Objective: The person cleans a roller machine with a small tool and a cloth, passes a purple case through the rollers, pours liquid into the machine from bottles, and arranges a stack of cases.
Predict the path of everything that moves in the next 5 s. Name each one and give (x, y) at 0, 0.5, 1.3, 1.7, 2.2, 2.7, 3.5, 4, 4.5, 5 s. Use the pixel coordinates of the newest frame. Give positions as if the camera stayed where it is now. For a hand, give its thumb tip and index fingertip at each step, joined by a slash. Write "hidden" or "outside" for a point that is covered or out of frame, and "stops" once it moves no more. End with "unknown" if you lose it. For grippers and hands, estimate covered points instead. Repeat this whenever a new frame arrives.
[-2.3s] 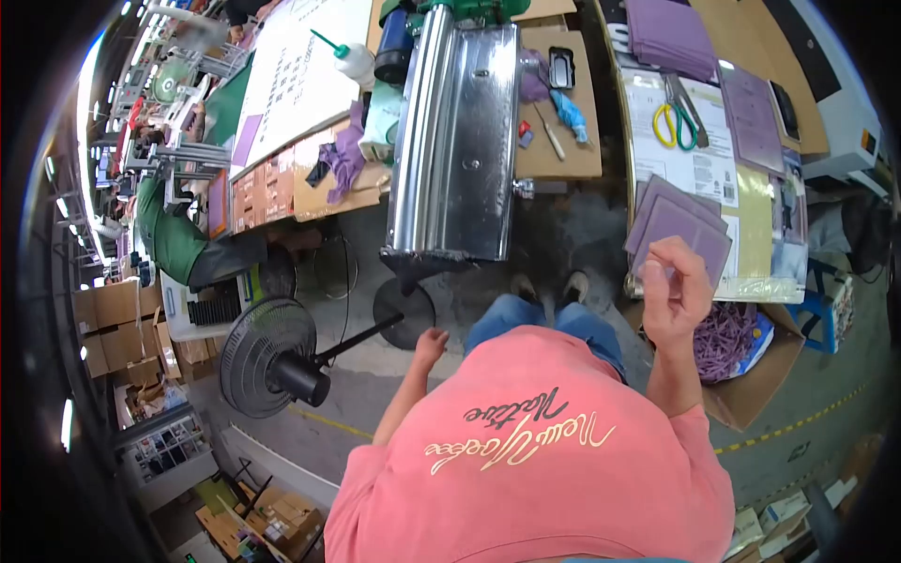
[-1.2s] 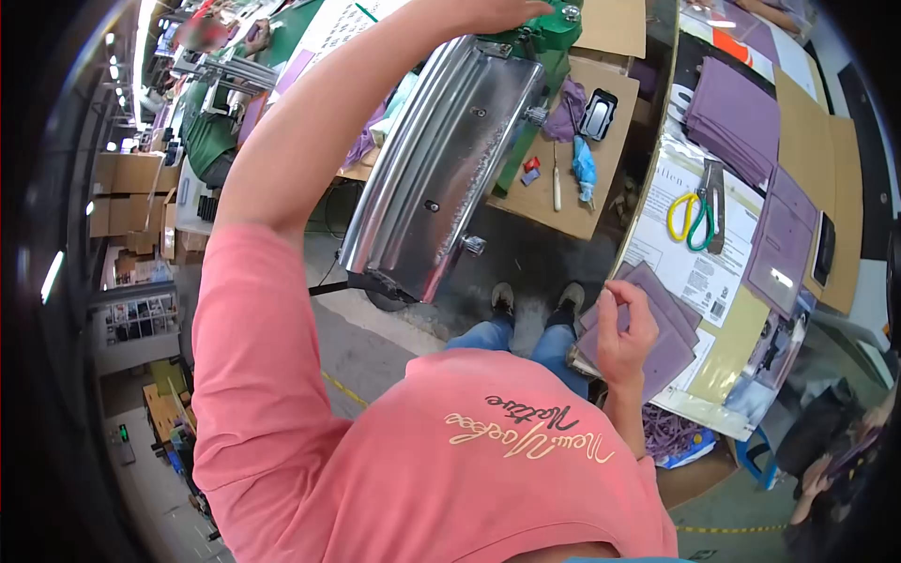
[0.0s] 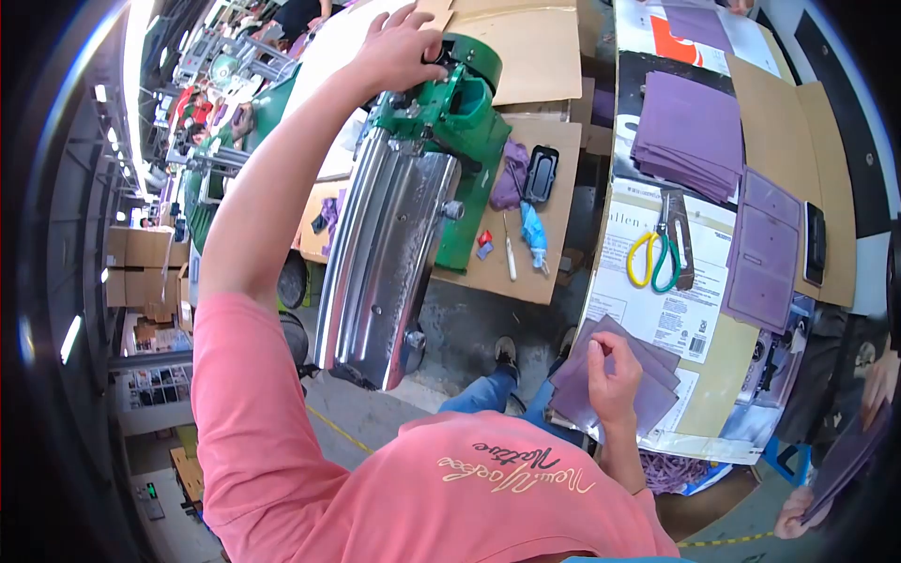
white squeeze bottle with green nozzle: (349, 136) (349, 136) (349, 136) (349, 136) (345, 137) (202, 177) (649, 126) (593, 76) (568, 50) (565, 50)
left hand: (441, 63)/(423, 57) (444, 70)/(427, 69) (279, 174)/(260, 171) (308, 189)/(288, 178) (349, 131)/(341, 131) (190, 196)/(199, 153) (438, 72)/(431, 65) (435, 74)/(424, 75) stops
right hand: (594, 349)/(596, 338) (586, 320)/(588, 310) (565, 324)/(566, 316) (504, 370)/(505, 361) (464, 448)/(472, 441) (282, 275)/(248, 208) (676, 172)/(681, 105) (647, 102)/(624, 51) (572, 59)/(554, 41) (550, 51)/(543, 37)

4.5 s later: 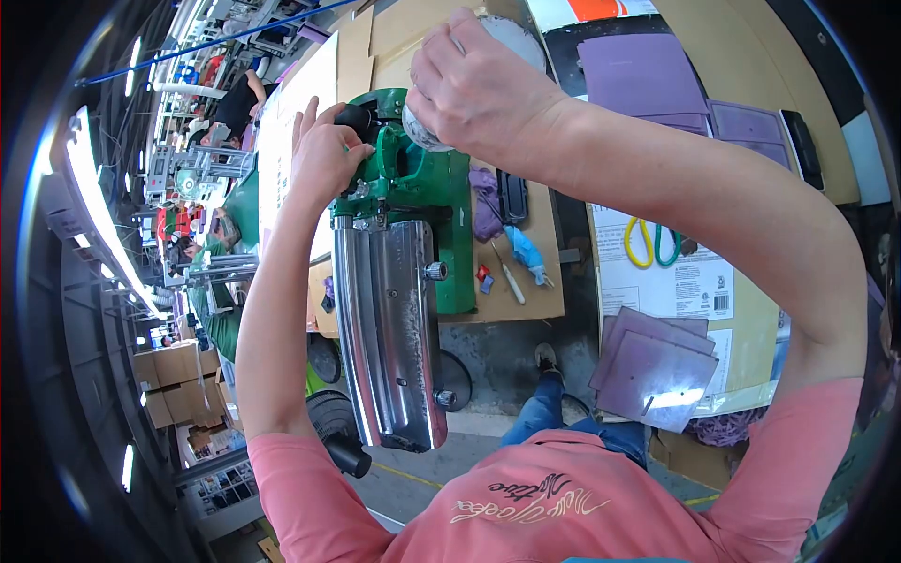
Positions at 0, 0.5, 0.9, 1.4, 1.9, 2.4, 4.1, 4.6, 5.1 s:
white squeeze bottle with green nozzle: (472, 82) (469, 82) (482, 88) (492, 89) (498, 90) (497, 75) (485, 89) (492, 104) (569, 161)
left hand: (363, 149)/(355, 156) (363, 149)/(355, 153) (366, 148)/(358, 153) (366, 148)/(358, 152) (366, 146)/(355, 151) (356, 152)/(352, 158) (358, 148)/(356, 155) (356, 149)/(353, 156) (382, 154)/(382, 156)
right hand: (481, 88)/(454, 77) (454, 91)/(442, 79) (470, 104)/(456, 90) (475, 104)/(464, 88) (479, 107)/(472, 88) (480, 95)/(466, 79) (473, 102)/(463, 88) (518, 98)/(494, 76) (589, 209)/(594, 148)

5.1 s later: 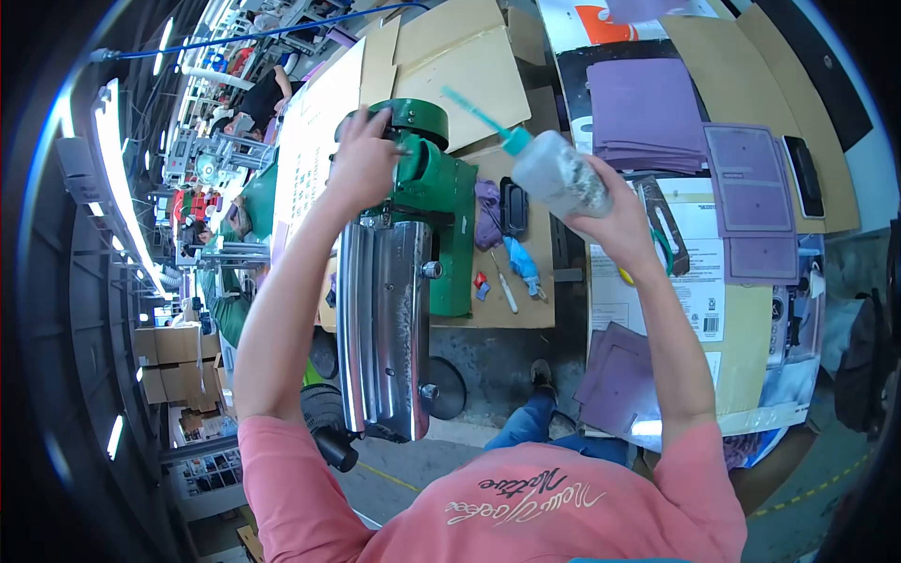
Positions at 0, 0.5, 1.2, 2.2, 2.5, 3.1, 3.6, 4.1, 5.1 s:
white squeeze bottle with green nozzle: (559, 175) (571, 270) (235, 438) (326, 202) (331, 200) stops
stack of purple cases: (619, 380) (619, 380) (619, 380) (619, 380) (619, 380) (619, 380) (619, 380) (649, 392) (598, 395)
left hand: (392, 159)/(392, 160) (449, 269)/(438, 250) (255, 444)/(238, 413) (340, 207)/(328, 198) (345, 205)/(335, 198) (317, 298)/(325, 303) (413, 399)/(419, 400) (553, 404)/(552, 379) (559, 411)/(566, 403)
right hand: (576, 221)/(584, 164) (570, 315)/(618, 243) (290, 475)/(242, 435) (522, 501)/(550, 498) (513, 490)/(537, 488) (509, 447)/(523, 439) (570, 425)/(582, 413) (650, 452)/(670, 448) (637, 413)/(675, 397)

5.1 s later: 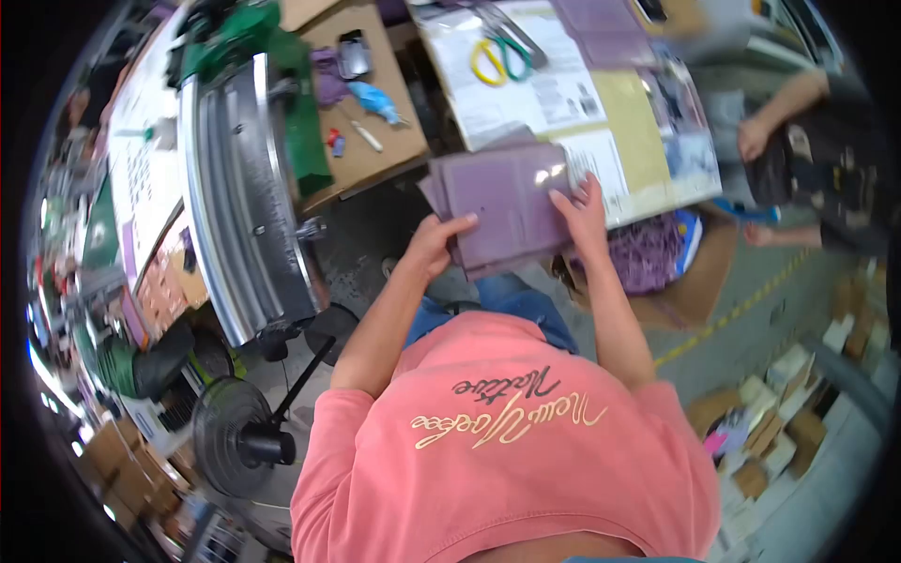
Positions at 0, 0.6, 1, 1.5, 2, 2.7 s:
stack of purple cases: (504, 204) (561, 158) (558, 168) (556, 162) (539, 182) (530, 183)
left hand: (471, 222)/(474, 217) (509, 190)/(503, 154) (523, 198)/(497, 157) (523, 197)/(499, 179) (509, 186)/(475, 157) (507, 219)/(474, 187)
right hand: (557, 194)/(586, 176) (603, 176)/(608, 146) (592, 186)/(611, 136) (590, 159)/(609, 140) (574, 153)/(597, 133) (580, 181)/(598, 162)

